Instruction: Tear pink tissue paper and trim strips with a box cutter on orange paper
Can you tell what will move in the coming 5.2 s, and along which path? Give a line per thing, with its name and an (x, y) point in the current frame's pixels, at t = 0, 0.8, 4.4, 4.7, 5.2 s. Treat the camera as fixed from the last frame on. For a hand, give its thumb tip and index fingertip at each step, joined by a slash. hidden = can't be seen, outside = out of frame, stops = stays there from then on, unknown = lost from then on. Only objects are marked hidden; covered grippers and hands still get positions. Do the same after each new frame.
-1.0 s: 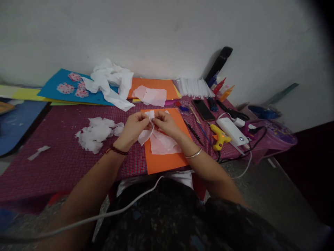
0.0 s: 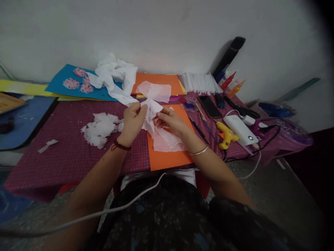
pale pink tissue sheet: (150, 114) (151, 115) (171, 96) (171, 103) (187, 98)
pale pink tissue piece: hidden hidden (134, 93) (133, 100) (113, 65)
right hand: (153, 113)/(157, 116) (156, 114)/(162, 116) (184, 93)/(182, 95) (186, 92)/(184, 95) (202, 92)/(198, 94)

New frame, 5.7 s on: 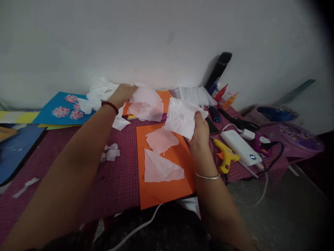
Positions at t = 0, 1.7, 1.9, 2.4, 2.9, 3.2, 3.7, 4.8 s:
pale pink tissue sheet: (182, 118) (129, 158) (130, 159) (128, 152) (133, 141) (135, 143) (139, 138) (139, 149)
right hand: (196, 111)/(193, 114) (129, 145)/(132, 146) (131, 143)/(133, 143) (126, 138)/(136, 141) (138, 136)/(143, 140) (139, 135)/(143, 138) (146, 125)/(151, 133) (142, 148)/(135, 142)

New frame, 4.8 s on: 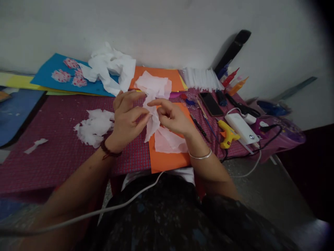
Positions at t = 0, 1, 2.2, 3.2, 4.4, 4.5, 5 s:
left hand: (150, 114)/(148, 116) (158, 121)/(157, 103) (154, 123)/(161, 120) (144, 112)/(144, 114) (148, 119)/(152, 112) (148, 120)/(153, 111) (151, 121)/(151, 123)
right hand: (155, 116)/(148, 109) (151, 107)/(151, 112) (149, 109)/(151, 110) (157, 110)/(155, 106) (155, 109)/(155, 108) stops

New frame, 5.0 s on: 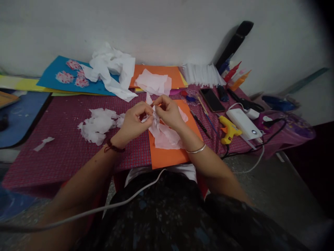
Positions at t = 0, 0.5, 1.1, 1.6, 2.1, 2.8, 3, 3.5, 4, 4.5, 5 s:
pale pink tissue sheet: (152, 116) (152, 114) (152, 108) (151, 116) (150, 116) (151, 114) (150, 116) (151, 113) (149, 110) (150, 113) (151, 114)
left hand: (151, 118)/(151, 120) (153, 121)/(154, 116) (153, 118)/(153, 119) (150, 111)/(148, 113) (149, 112)/(148, 114) (150, 115)/(149, 116) (142, 105)/(142, 107) (149, 118)/(143, 123) (144, 111)/(141, 115) (144, 112)/(144, 110) (156, 116)/(148, 116)
right hand: (155, 108)/(155, 107) (157, 114)/(153, 108) (157, 112)/(157, 108) (157, 117)/(150, 104) (156, 108)/(156, 107) (159, 108)/(157, 106) (163, 112)/(156, 109) (165, 110)/(159, 109) (168, 92)/(167, 99) (147, 109)/(157, 115) (150, 113)/(153, 117)

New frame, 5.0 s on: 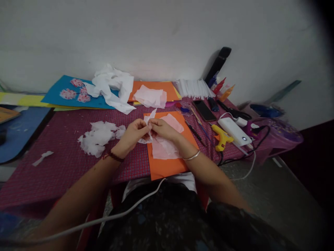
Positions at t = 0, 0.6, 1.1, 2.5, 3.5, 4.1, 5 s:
left hand: (153, 128)/(146, 128) (147, 129)/(143, 125) (142, 124)/(137, 121) (143, 124)/(142, 125) (147, 126)/(146, 131) (152, 130)/(149, 133) (152, 135)/(151, 139)
right hand: (148, 125)/(151, 129) (190, 79)/(186, 99) (166, 103)/(170, 115) (145, 125)/(150, 129) (146, 123)/(151, 127) (147, 126)/(152, 127) (146, 127)/(147, 127)

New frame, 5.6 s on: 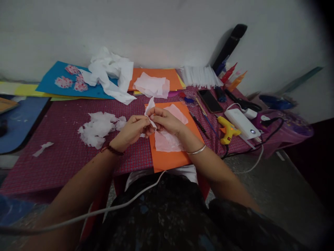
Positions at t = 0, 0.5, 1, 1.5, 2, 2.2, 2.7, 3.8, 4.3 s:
pale pink tissue sheet: (150, 114) (150, 113) (150, 117) (151, 120) stops
right hand: (147, 117)/(148, 118) (148, 117)/(149, 116) (151, 121)/(154, 121) (151, 123)/(153, 121) (152, 124)/(153, 122) (152, 125)/(153, 123) (152, 125)/(154, 126) (155, 128)/(154, 125) (155, 129)/(154, 126)

